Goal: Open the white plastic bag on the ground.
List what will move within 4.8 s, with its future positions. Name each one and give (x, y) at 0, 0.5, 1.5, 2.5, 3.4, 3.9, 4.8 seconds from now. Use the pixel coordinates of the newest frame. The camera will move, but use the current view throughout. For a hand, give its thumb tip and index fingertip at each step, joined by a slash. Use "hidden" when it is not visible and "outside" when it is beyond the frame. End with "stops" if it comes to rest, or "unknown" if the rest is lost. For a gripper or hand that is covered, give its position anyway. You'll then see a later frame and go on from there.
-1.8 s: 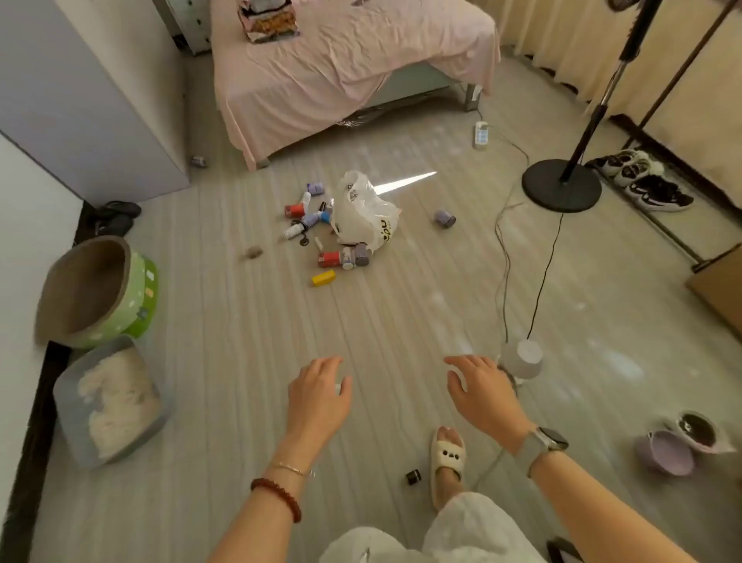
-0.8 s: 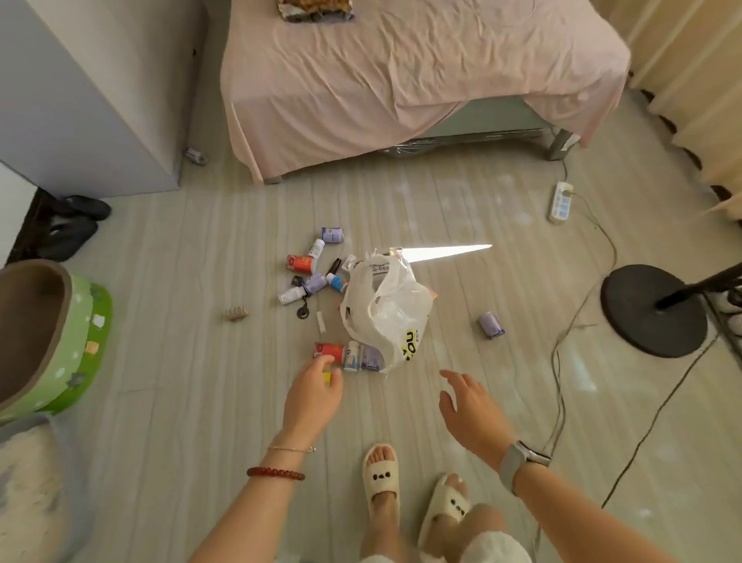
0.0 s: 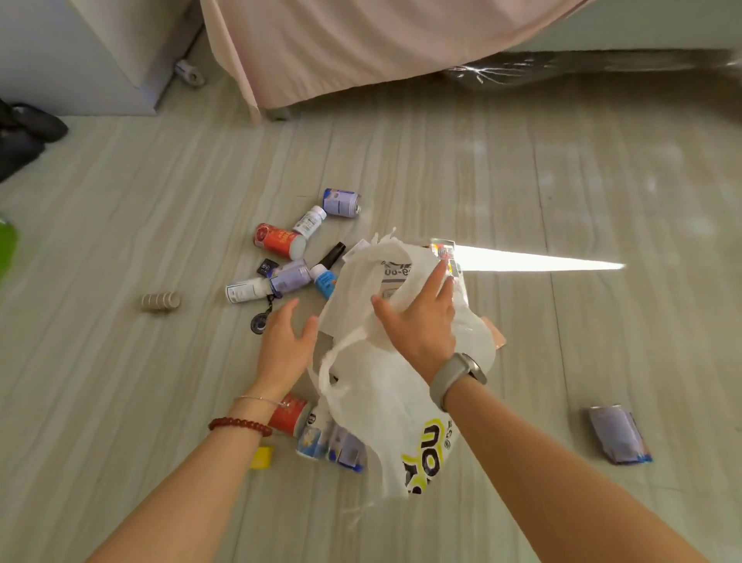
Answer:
white plastic bag: (400, 371) (416, 390) (482, 429) (475, 436) (476, 468) (478, 464) (486, 433)
left hand: (314, 314)/(298, 295) (391, 291)/(391, 298) (432, 339)/(432, 342) (433, 376)/(428, 350) (422, 369)/(431, 370) (424, 393)/(417, 367) (399, 425)/(432, 376)
right hand: (379, 292)/(442, 257) (474, 344)/(472, 300) (591, 350)/(573, 320) (502, 385)/(500, 362) (492, 438)/(494, 382) (521, 393)/(519, 390) (545, 484)/(515, 409)

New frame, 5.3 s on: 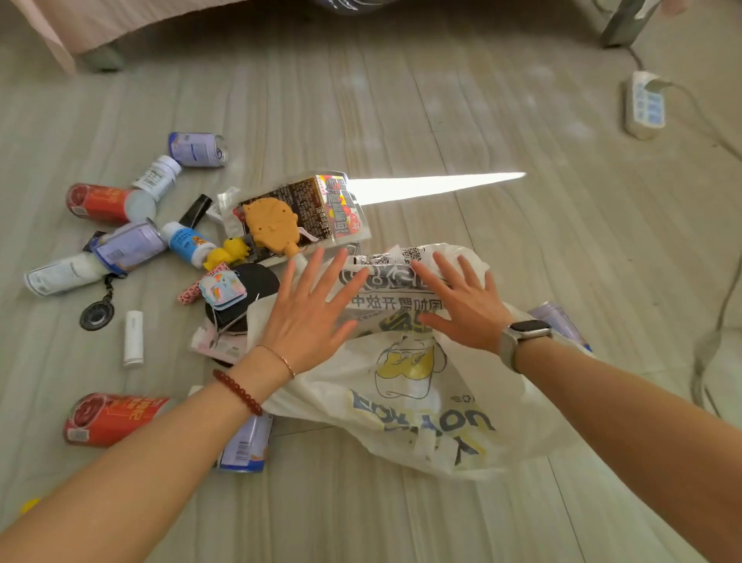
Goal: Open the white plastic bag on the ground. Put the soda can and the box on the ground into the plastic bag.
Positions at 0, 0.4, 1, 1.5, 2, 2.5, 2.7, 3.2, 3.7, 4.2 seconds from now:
white plastic bag: (406, 366) (424, 460) (445, 444) (448, 451) (441, 403) (427, 428) (436, 415) stops
purple soda can: (561, 325) (561, 325) (550, 326) (484, 313) (420, 407) stops
orange cookie-shaped toy with a white handle: (274, 225) (274, 225) (274, 225) (274, 225) (274, 225) (274, 225) (274, 225) (274, 225) (332, 344) (363, 384)
flat peach-colored box: (387, 274) (387, 274) (387, 274) (387, 274) (387, 274) (387, 274) (387, 274) (374, 293) (424, 251) (485, 384)
left hand: (355, 316)/(359, 267) (362, 368)/(370, 342) (401, 355)/(420, 337) (374, 338)/(380, 330) (359, 334)/(369, 318) (350, 398)/(358, 388) (361, 310)/(363, 295) (290, 287)/(303, 282) (389, 251)/(376, 231) (398, 471)/(412, 456)
right hand: (419, 313)/(414, 260) (435, 376)/(412, 341) (531, 345)/(567, 313) (465, 342)/(474, 274) (431, 427)/(411, 389) (402, 373)/(388, 355) (396, 286)/(386, 278) (385, 300)/(366, 261) (443, 232)/(439, 217) (495, 363)/(480, 347)

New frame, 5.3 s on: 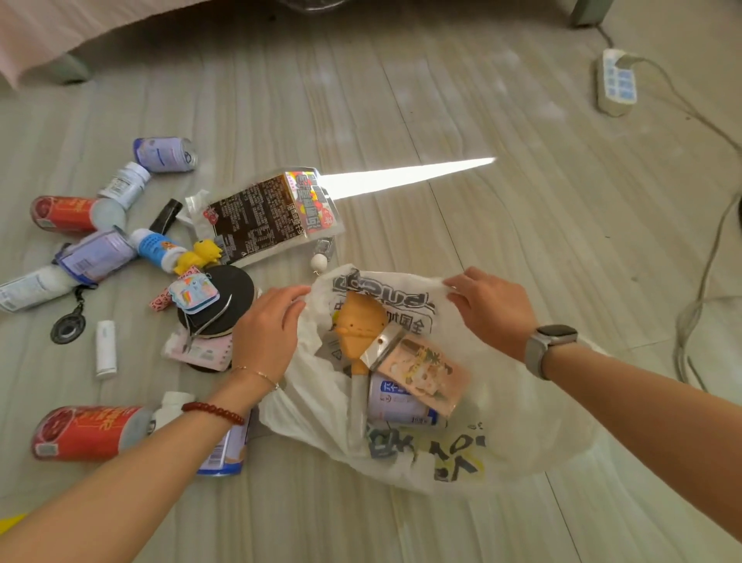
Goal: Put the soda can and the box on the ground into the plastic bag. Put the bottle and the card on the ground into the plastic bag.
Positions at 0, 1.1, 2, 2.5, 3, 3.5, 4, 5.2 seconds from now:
white plastic bag: (423, 383) (401, 342) (402, 370) (402, 370) (402, 370) (402, 370) (402, 370) (395, 372)
red can: (93, 433) (93, 433) (93, 433) (116, 431) (134, 313) (398, 384) (383, 332) (408, 340)
purple soda can: (226, 448) (226, 448) (226, 448) (201, 437) (248, 299) (474, 403) (459, 363) (459, 363)
left hand: (297, 296)/(303, 286) (328, 361)/(325, 361) (107, 438)/(107, 396) (120, 470)/(123, 405) (161, 334)/(130, 270) (423, 420)/(401, 337) (405, 352)/(371, 300) (309, 289)/(302, 278)
right hand: (448, 285)/(443, 275) (444, 381)/(416, 339) (185, 456)/(159, 432) (186, 477)/(173, 413) (223, 338)/(233, 242) (470, 441)/(430, 365) (466, 316)/(465, 271) (442, 262)/(433, 242)

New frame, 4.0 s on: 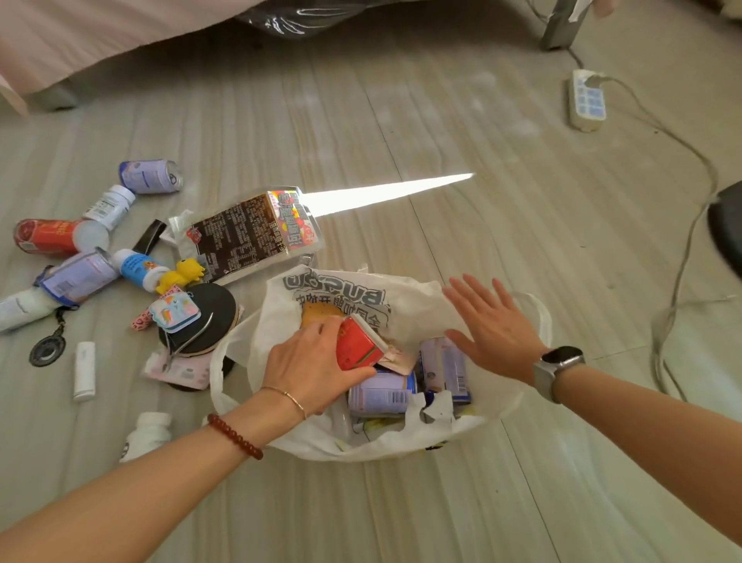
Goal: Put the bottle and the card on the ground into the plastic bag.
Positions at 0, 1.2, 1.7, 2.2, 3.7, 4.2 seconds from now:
white plastic bag: (383, 366) (378, 385) (397, 355) stops
red can: (359, 345) (382, 359) stops
white bottle with a pale blue label: (146, 438) (146, 438) (146, 438) (122, 452) hidden hidden
small clear wrapped tube: (199, 453) (199, 453) (199, 453) (188, 488) (329, 332) hidden
left hand: (380, 364)/(347, 314) (287, 304)/(280, 294) (147, 370)/(139, 357) (147, 451)/(128, 435) (110, 396)/(101, 376) (160, 360)/(142, 350)
right hand: (441, 327)/(440, 282) (415, 275)/(406, 255) (214, 362)/(185, 343) (222, 479)/(217, 480) (160, 346)/(168, 336) (156, 319)/(183, 289)

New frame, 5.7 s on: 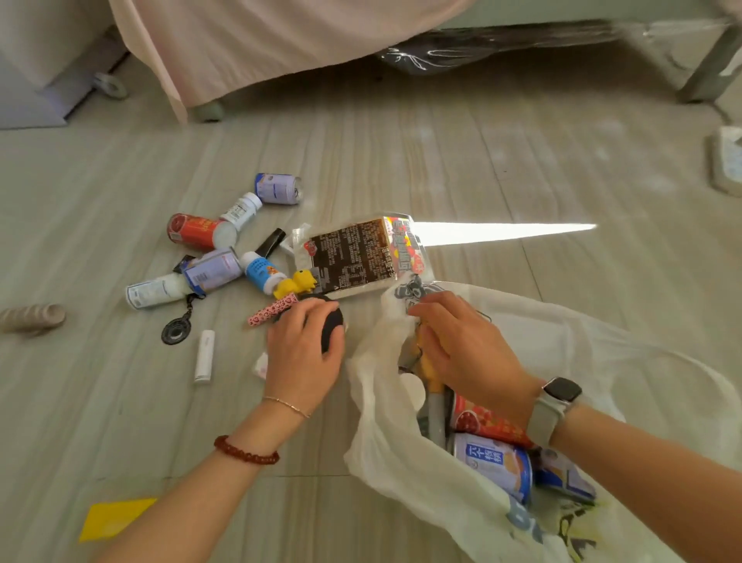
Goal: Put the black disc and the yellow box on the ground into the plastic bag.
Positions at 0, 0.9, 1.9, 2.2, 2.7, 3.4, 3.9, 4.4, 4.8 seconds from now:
white plastic bag: (499, 430) (499, 430) (499, 430) (499, 430) (481, 415) (477, 410) (480, 365) stops
black disc: (325, 324) (300, 329) (547, 377) (481, 363) (492, 391) stops
small pink notepad: (262, 366) (299, 380) (432, 355) (446, 340) stops
black disc: (289, 376) (289, 376) (289, 376) (289, 376) (289, 376) (289, 376) (289, 376) (297, 363) (267, 366)
yellow box: (118, 519) (118, 519) (118, 519) (118, 519) (118, 519) (118, 519) (118, 519) (150, 488) (140, 422)
left hand: (338, 324)/(334, 306) (287, 365)/(264, 353) (415, 323)/(409, 318) (410, 345)/(393, 305) (367, 298)/(371, 305) (362, 321)/(355, 351) (196, 412)/(189, 397) (170, 499)/(182, 462) (168, 420)/(149, 404)
right hand: (419, 320)/(406, 308) (313, 326)/(331, 307) (547, 341)/(535, 317) (484, 364)/(478, 335) (523, 345)/(524, 318) (496, 310)/(491, 282) (248, 386)/(246, 373) (276, 384)/(321, 340) (270, 363)/(282, 350)

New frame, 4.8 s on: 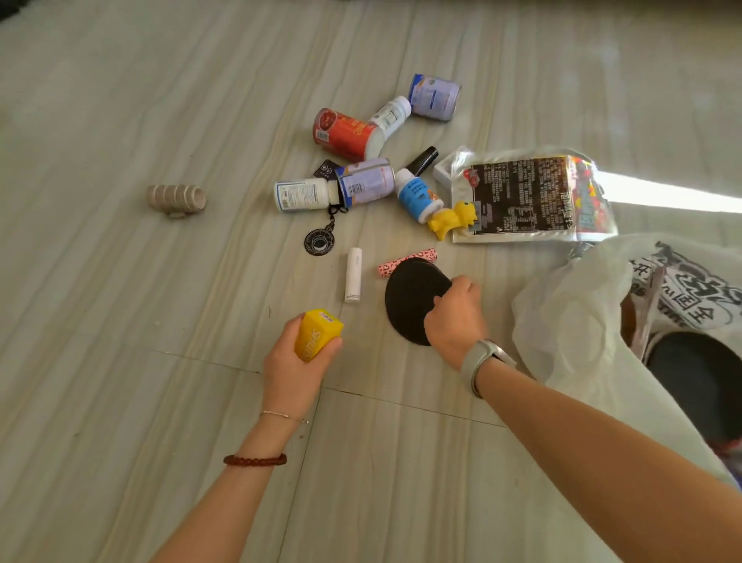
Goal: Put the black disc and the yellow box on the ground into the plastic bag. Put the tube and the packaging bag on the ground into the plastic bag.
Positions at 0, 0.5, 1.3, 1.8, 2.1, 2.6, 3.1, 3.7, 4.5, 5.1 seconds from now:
white plastic bag: (638, 342) (638, 342) (638, 342) (655, 394) (659, 371) (677, 397) (641, 338) stops
black disc: (419, 301) (656, 194) outside (664, 374) stops
yellow box: (317, 333) (598, 264) (717, 436) stops
white tube: (354, 275) (354, 275) (354, 275) (354, 275) (354, 275) (354, 275) (343, 280) (329, 288) outside outside
pink leopard-print tube: (403, 261) (403, 261) (403, 261) (403, 261) (403, 261) (403, 261) (403, 261) (391, 266) (594, 321) outside
left hand: (340, 337)/(319, 317) (659, 237)/(602, 208) (642, 454)/(632, 414) (671, 382)/(642, 389) (677, 366)/(652, 377) (654, 402)/(613, 402) (385, 270)/(364, 251) (332, 296)/(330, 291) outside/(737, 321) (619, 147)/(601, 133)
right hand: (440, 301)/(449, 289) (740, 155)/(721, 131) outside outside/(724, 404) (678, 470)/(672, 460) (705, 493)/(684, 467) (526, 225)/(506, 211) (403, 274)/(403, 265) outside outside

